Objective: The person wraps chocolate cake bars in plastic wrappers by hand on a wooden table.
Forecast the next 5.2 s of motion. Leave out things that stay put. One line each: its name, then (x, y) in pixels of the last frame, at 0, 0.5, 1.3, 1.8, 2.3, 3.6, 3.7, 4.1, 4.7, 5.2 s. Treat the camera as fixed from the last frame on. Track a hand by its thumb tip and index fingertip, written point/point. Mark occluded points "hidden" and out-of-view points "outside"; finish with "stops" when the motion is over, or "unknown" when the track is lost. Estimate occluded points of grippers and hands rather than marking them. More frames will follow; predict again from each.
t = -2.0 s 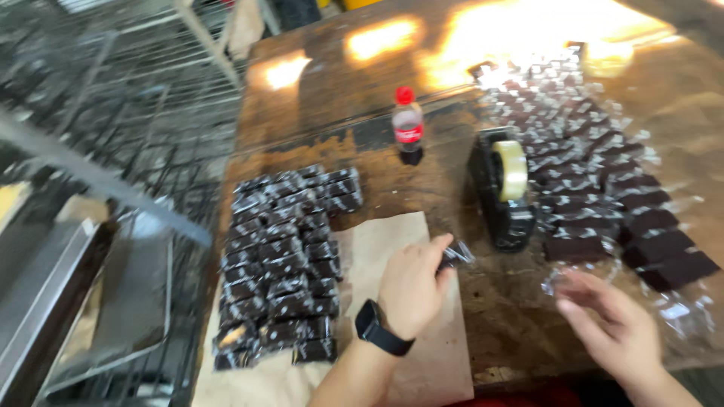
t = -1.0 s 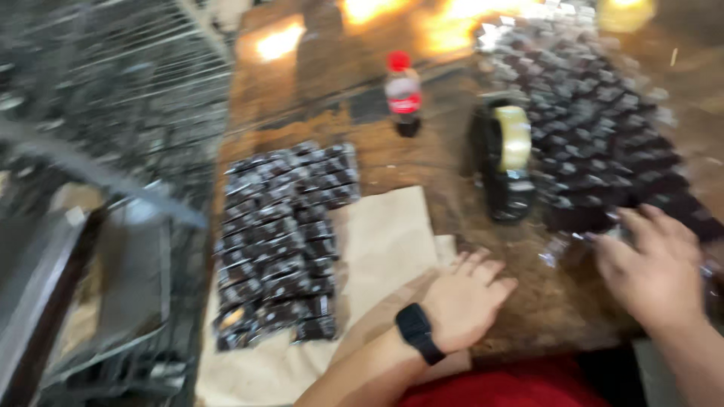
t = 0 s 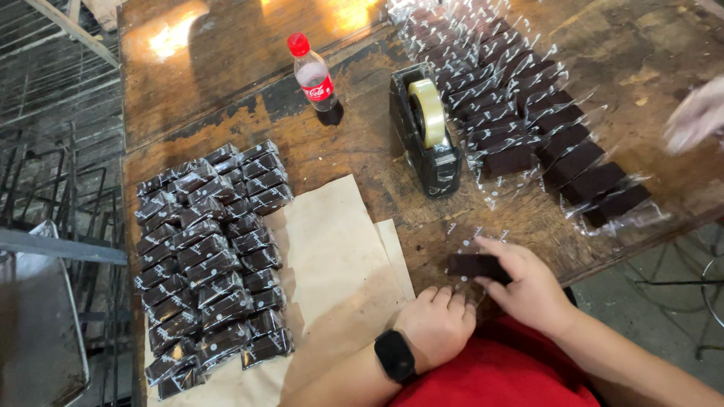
chocolate cake bar with clear wrapper: (477, 267) (486, 267) (499, 263) (497, 268) (494, 276) (479, 264) (476, 240) (443, 236) (457, 251) (461, 250)
left hand: (465, 323)/(466, 304) (466, 305)/(464, 299) (478, 255)/(480, 240) (485, 279)/(497, 256) (482, 283)/(494, 264) (478, 283)/(460, 267) (478, 271)/(448, 261) (453, 246)/(434, 218) (465, 266)/(453, 245) (465, 273)/(463, 259)
right hand: (480, 281)/(478, 238) (489, 285)/(490, 237) (502, 261)/(507, 245) (515, 249)/(509, 233) (513, 256)/(511, 249) (498, 288)/(498, 271) (495, 270)/(498, 257) (458, 268)/(467, 253) (475, 265)/(474, 242) (475, 255)/(475, 237)

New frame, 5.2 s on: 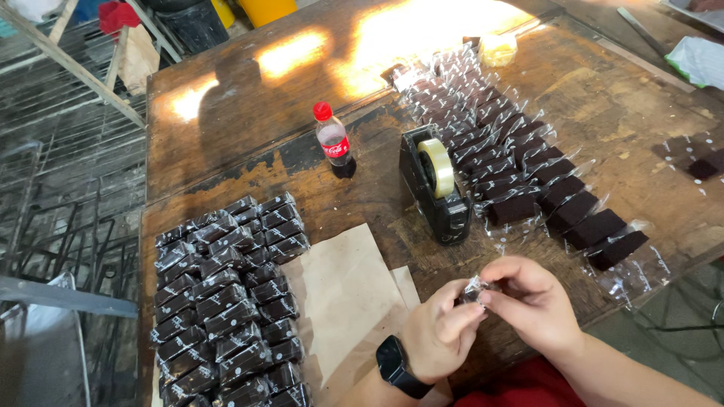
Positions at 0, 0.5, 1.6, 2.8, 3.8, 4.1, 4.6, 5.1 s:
chocolate cake bar with clear wrapper: (473, 294) (466, 299) (421, 265) (443, 278) (427, 270) (441, 269) (446, 283) (455, 287)
left hand: (480, 316)/(478, 301) (474, 312)/(468, 294) (431, 274)/(416, 252) (452, 288)/(440, 263) (438, 284)/(413, 247) (437, 285)/(405, 242) (453, 296)/(429, 269) (467, 305)/(444, 276)
right hand: (486, 299)/(485, 282) (484, 308)/(474, 291) (473, 220)/(471, 230) (447, 276)/(449, 264) (462, 275)/(446, 261) (454, 289)/(450, 259) (458, 296)/(454, 265) (460, 288)/(452, 273)

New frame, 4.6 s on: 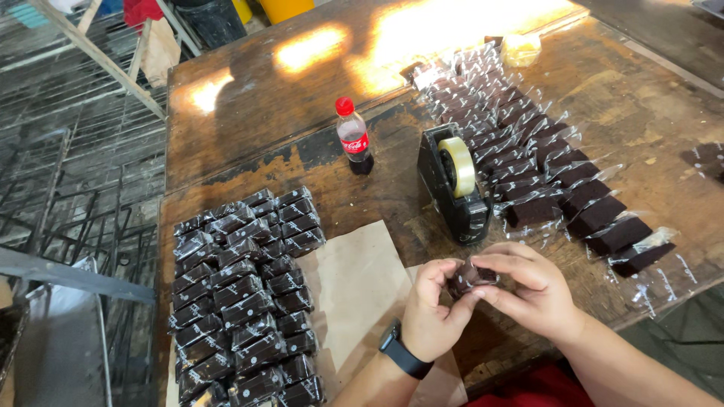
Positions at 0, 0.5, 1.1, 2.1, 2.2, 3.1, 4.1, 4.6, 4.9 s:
chocolate cake bar with clear wrapper: (469, 279) (477, 284) (478, 286) (483, 286) (478, 282) (482, 287) (476, 288) (459, 272) (451, 268)
left hand: (475, 294)/(452, 265) (488, 303)/(467, 273) (487, 299)/(477, 277) (493, 303)/(483, 282) (487, 299)/(470, 273) (490, 305)/(491, 290) (487, 302)/(476, 272) (467, 285)/(462, 270) (461, 281)/(450, 262)
right hand: (481, 293)/(479, 262) (482, 286)/(475, 271) (490, 299)/(488, 277) (497, 286)/(491, 256) (500, 299)/(499, 261) (493, 304)/(488, 290) (496, 295)/(486, 282) (485, 192)/(480, 194) (495, 220)/(490, 227)

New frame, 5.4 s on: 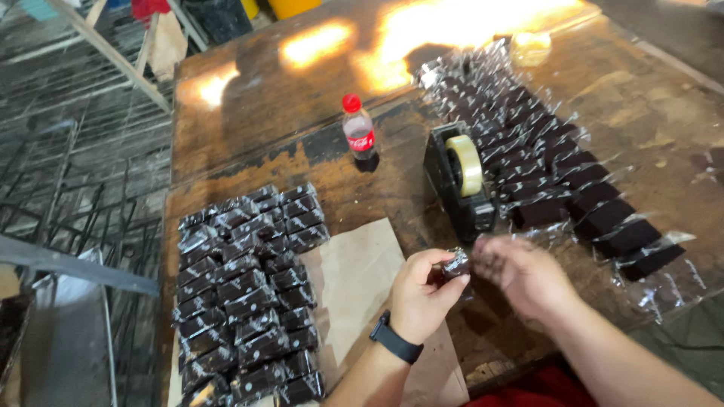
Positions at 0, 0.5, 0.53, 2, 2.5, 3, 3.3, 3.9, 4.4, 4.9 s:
chocolate cake bar with clear wrapper: (452, 266) (468, 276) (468, 275) (483, 287) (488, 295) (481, 284) (484, 293) (382, 268) (316, 252) (316, 252)
left hand: (462, 279)/(450, 257) (480, 288)/(467, 263) (480, 289)/(467, 264) (495, 301)/(479, 277) (493, 304)/(476, 282) (482, 296)/(471, 274) (484, 307)/(481, 278) (344, 254)/(333, 246) (402, 264)/(405, 246) (364, 365)/(364, 327)
right hand: (495, 244)/(485, 247) (486, 267)/(480, 267) (485, 267)/(480, 266) (496, 278)/(495, 264) (499, 268)/(498, 257) (481, 297)/(482, 266) (487, 289)/(476, 266) (486, 286)/(469, 279) (486, 281)/(469, 275) (510, 290)/(502, 281)

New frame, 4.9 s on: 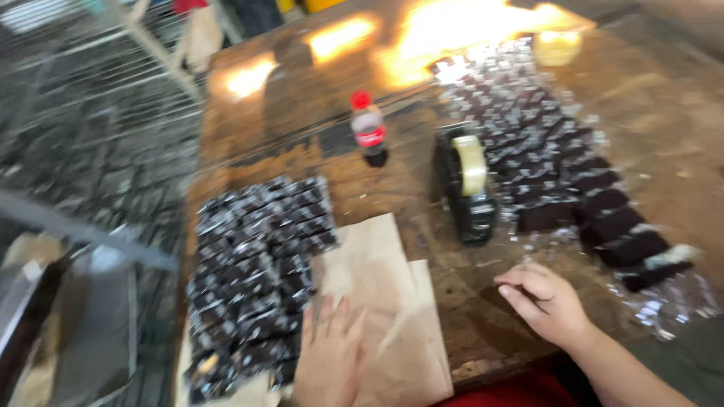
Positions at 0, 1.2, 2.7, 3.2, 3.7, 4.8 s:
chocolate cake bar with clear wrapper: (546, 217) (515, 302) (525, 286) (528, 299) (525, 307) (519, 312)
left hand: (358, 348)/(361, 313) (493, 349)/(496, 334) (524, 310)/(526, 282) (514, 313)/(527, 283) (508, 315)/(524, 288) (508, 324)/(515, 297)
right hand: (509, 289)/(502, 280) (527, 331)/(530, 300) (532, 284)/(531, 265) (543, 266)/(540, 247) (527, 282)/(524, 274) (533, 293)/(539, 295)

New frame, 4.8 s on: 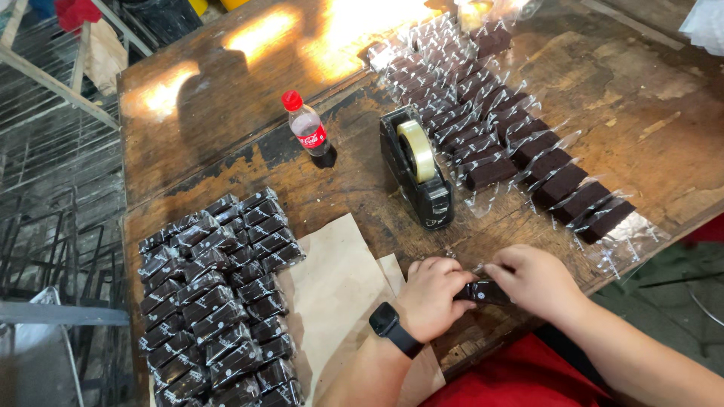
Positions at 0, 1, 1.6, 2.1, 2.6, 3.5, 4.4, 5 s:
chocolate cake bar with clear wrapper: (481, 292) (473, 283) (432, 252) (455, 265) (463, 265) (436, 251) (405, 241) (425, 249)
left hand: (472, 308)/(473, 280) (465, 297)/(458, 277) (443, 265)/(427, 244) (461, 284)/(455, 264) (466, 294)/(473, 280) (443, 267)/(438, 249) (416, 252)/(403, 233) (432, 262)/(417, 238)
right hand: (489, 271)/(495, 272) (486, 308)/(486, 287) (450, 286)/(456, 270) (473, 280)/(469, 263) (475, 267)/(473, 254) (440, 178)/(438, 183) (457, 205)/(457, 213) (450, 244)/(444, 244)

